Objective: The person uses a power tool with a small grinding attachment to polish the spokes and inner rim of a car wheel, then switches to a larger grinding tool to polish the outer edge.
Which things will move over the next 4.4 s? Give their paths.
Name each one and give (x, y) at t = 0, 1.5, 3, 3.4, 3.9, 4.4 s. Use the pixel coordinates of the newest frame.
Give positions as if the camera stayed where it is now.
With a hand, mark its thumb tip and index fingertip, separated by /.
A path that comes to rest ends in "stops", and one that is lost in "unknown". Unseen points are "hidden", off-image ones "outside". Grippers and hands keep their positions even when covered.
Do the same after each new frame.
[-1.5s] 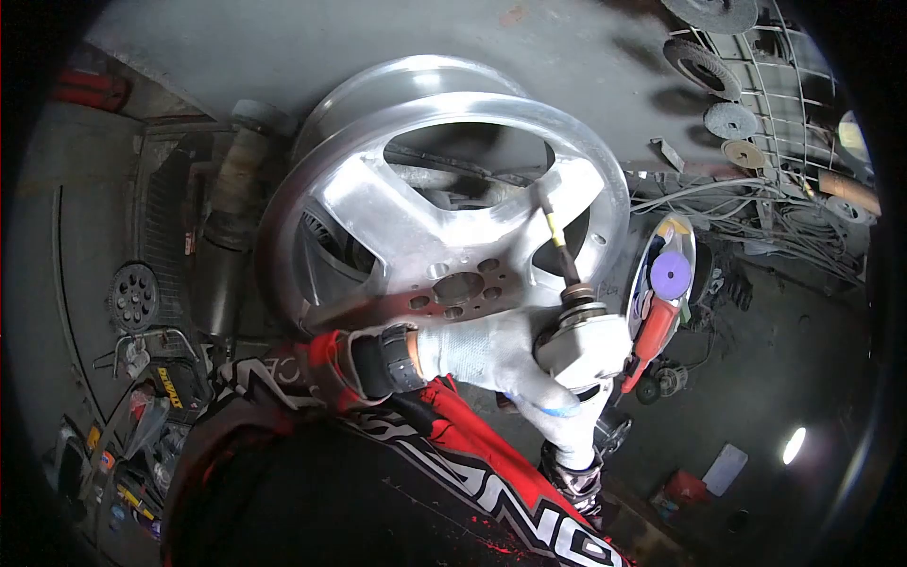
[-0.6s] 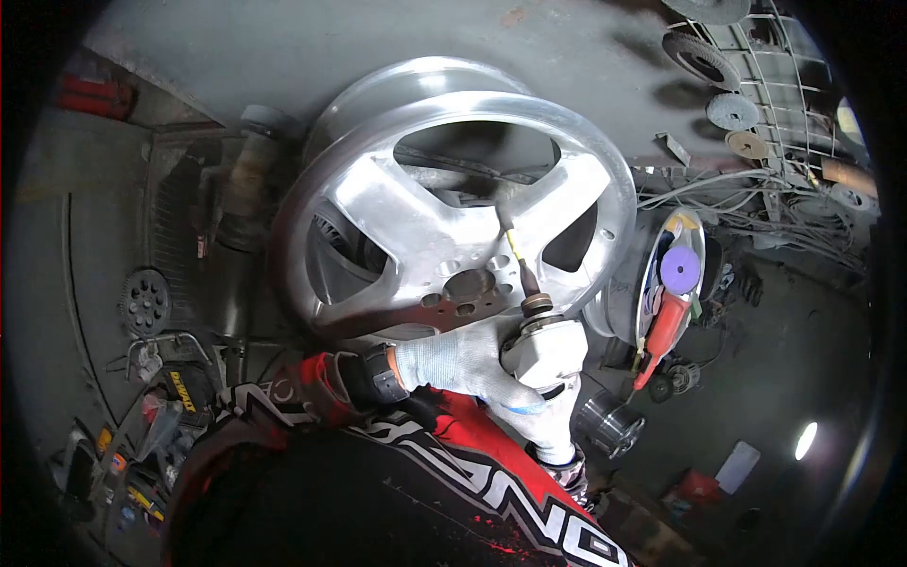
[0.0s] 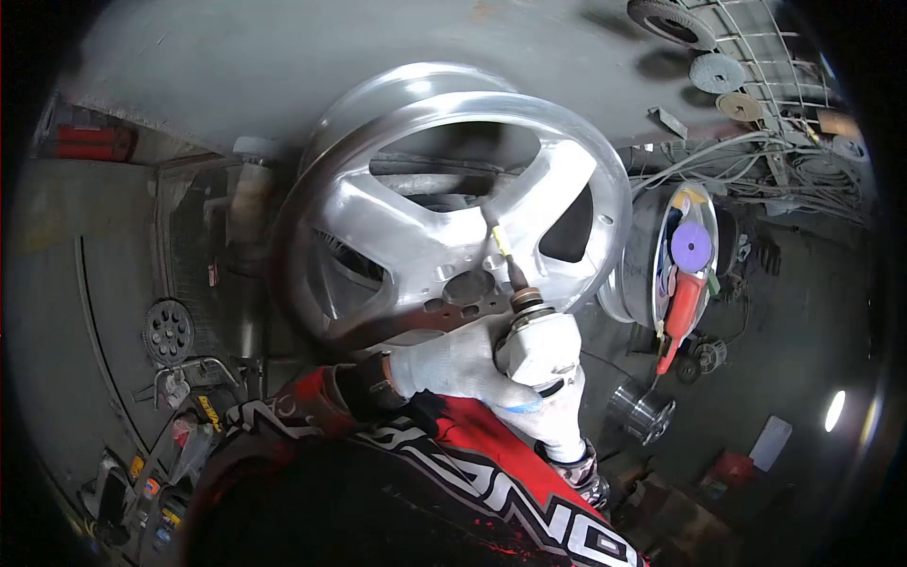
green angle grinder with thin sanding attachment: (541, 347) (560, 416) (546, 533) (541, 542) (498, 499) (418, 445)
left hand: (532, 401)/(559, 350) (478, 455)/(493, 435) (323, 234)/(305, 211) (329, 299)/(310, 289) (355, 388)/(353, 380) (411, 448)/(426, 424)
right hand: (482, 387)/(515, 334) (569, 453)/(562, 391) (552, 550)/(565, 514) (554, 558)/(556, 522) (518, 516)/(505, 475) (416, 467)/(452, 414)

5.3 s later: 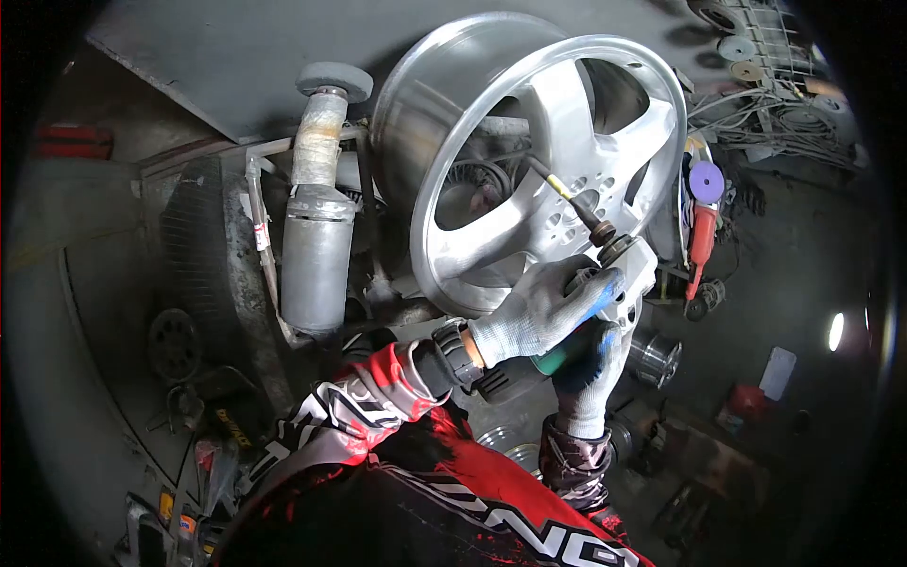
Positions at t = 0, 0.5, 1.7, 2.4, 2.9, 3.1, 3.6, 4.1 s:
green angle grinder with thin sanding attachment: (624, 275) (602, 289) (608, 297) (626, 285) (630, 284) (622, 292) (589, 312) (564, 332)
left hand: (589, 302)/(611, 272) (575, 327)/(600, 290) (580, 333)/(602, 297) (599, 321)/(627, 289) (604, 312)/(621, 283) (597, 321)/(615, 291) (560, 345)/(587, 309) (544, 348)/(544, 310)
right hand: (614, 328)/(614, 281) (588, 343)/(606, 291) (605, 345)/(603, 295) (631, 336)/(608, 287) (635, 330)/(616, 284) (630, 337)/(612, 290) (598, 358)/(579, 308) (549, 382)/(573, 322)

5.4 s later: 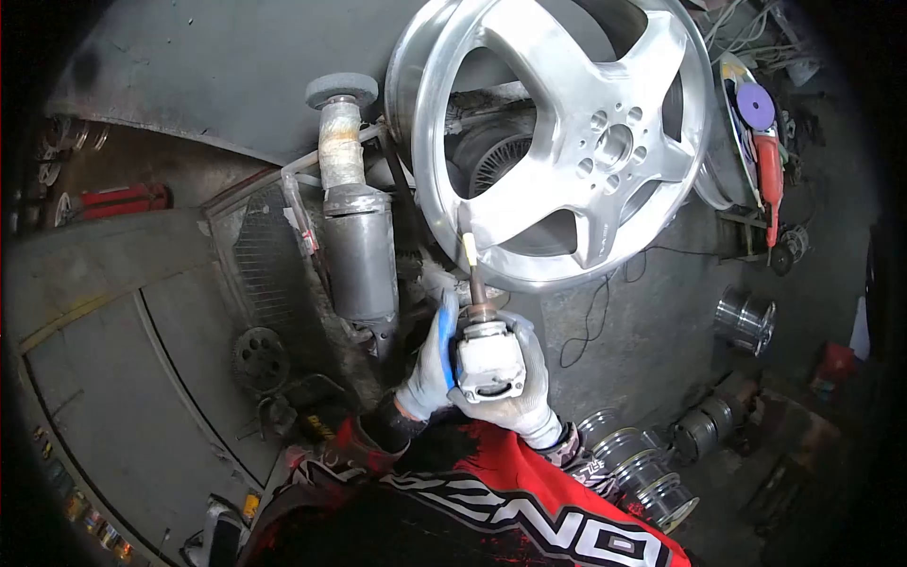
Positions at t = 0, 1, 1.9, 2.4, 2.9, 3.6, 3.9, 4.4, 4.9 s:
green angle grinder with thin sanding attachment: (489, 356) (476, 351) (460, 341) (465, 346) (477, 345) (464, 344) (465, 346) (465, 342) (461, 335)
left hand: (435, 293)/(504, 312) (433, 284)/(493, 299) (419, 271)/(460, 278) (408, 280)/(462, 277) (431, 271)/(489, 289) (421, 273)/(488, 295) (422, 273)/(482, 297) (420, 270)/(475, 289) (415, 260)/(480, 284)
right hand: (455, 388)/(493, 317) (447, 380)/(498, 311) (441, 374)/(487, 301) (451, 376)/(491, 308) (455, 375)/(505, 311) (439, 381)/(481, 312) (438, 375)/(478, 309) (436, 374)/(481, 300) (429, 361)/(484, 299)

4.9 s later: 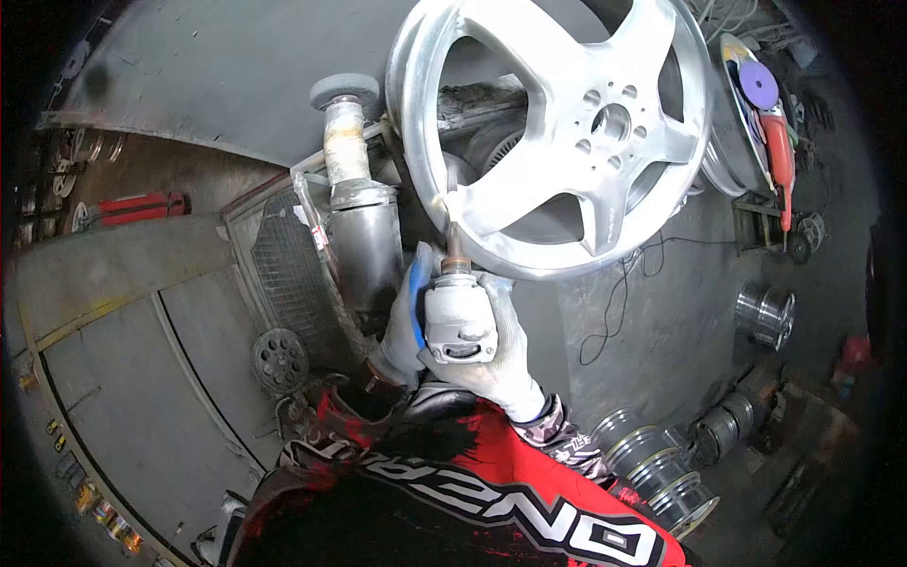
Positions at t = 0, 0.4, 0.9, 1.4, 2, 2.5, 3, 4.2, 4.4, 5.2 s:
green angle grinder with thin sanding attachment: (459, 318) (469, 339) (470, 350) (465, 356) (480, 349) (486, 340) (494, 326) (495, 326) (502, 331) (503, 321)
left hand: (412, 245)/(477, 267) (426, 268)/(487, 284) (434, 277)/(492, 299) (428, 299)/(486, 293) (445, 287)/(485, 288) (443, 274)/(494, 287) (450, 256)/(491, 257) (445, 263)/(487, 270) (457, 268)/(495, 275) (453, 254)/(496, 259)
right hand: (428, 345)/(480, 281) (449, 371)/(481, 302) (452, 376)/(484, 313) (447, 382)/(481, 319) (451, 382)/(487, 317) (449, 373)/(495, 298) (457, 368)/(522, 281) (451, 372)/(527, 284) (455, 374)/(530, 286) (453, 364)/(530, 278)

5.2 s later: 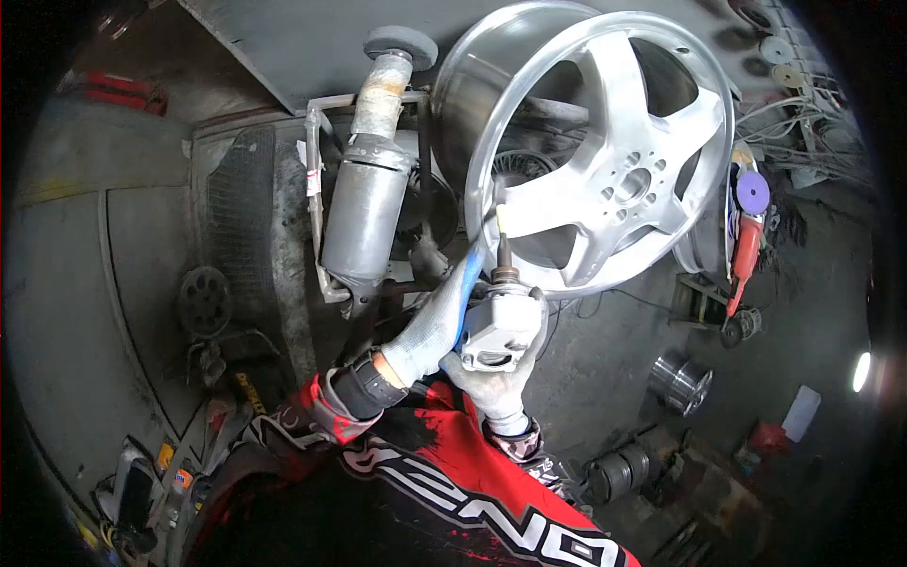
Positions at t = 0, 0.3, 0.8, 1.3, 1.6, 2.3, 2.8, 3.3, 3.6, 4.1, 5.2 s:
green angle grinder with thin sanding attachment: (502, 326) (551, 314) (602, 301) (615, 297) (631, 281) (605, 307) (662, 351) (672, 430) (660, 419) (646, 458) (632, 484)
left hand: (478, 248)/(507, 265) (529, 245)/(536, 247) (597, 302)/(594, 285) (616, 278)/(609, 286) (616, 265)/(613, 276) (599, 291)/(597, 294) (643, 357)/(660, 333) (582, 476)/(576, 430) (594, 456)/(590, 410) (588, 467)/(583, 442) (626, 462)/(630, 451)
right hand: (440, 357)/(533, 292) (485, 349)/(584, 291) (608, 344)/(591, 288) (617, 330)/(610, 284) (616, 312)/(628, 271) (601, 338)/(611, 288) (629, 389)/(641, 330) (677, 465)/(673, 405) (662, 421)/(661, 401) (652, 456)/(649, 442) (613, 483)/(642, 465)

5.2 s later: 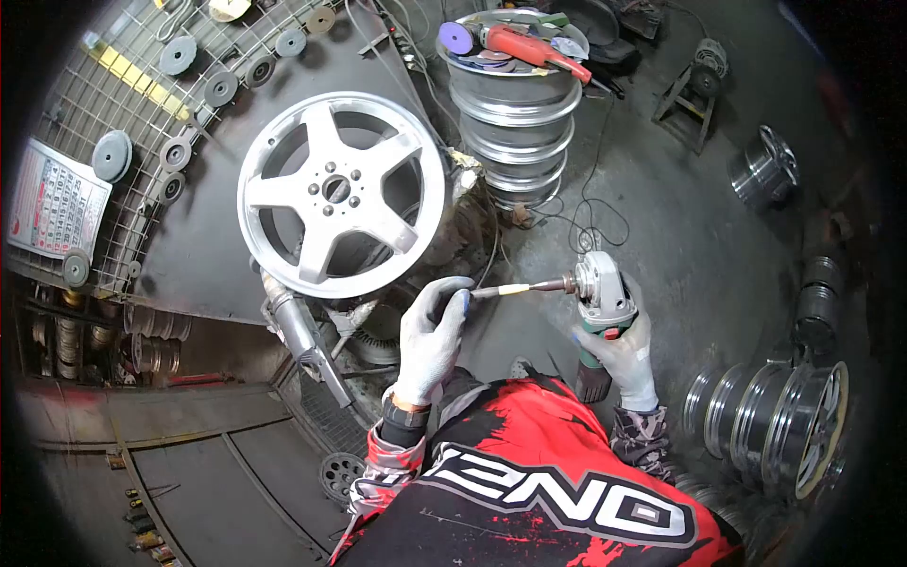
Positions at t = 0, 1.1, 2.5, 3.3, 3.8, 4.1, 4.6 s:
green angle grinder with thin sanding attachment: (602, 301) (589, 320) (574, 324) stops
left hand: (463, 293)/(467, 281) (445, 330)/(448, 317) (425, 327)/(445, 352) (426, 335)/(439, 330) (436, 341)/(440, 333) stops
right hand: (579, 328)/(609, 272) (562, 349)/(595, 287) (550, 358)/(580, 290) (554, 354)/(580, 290) stops

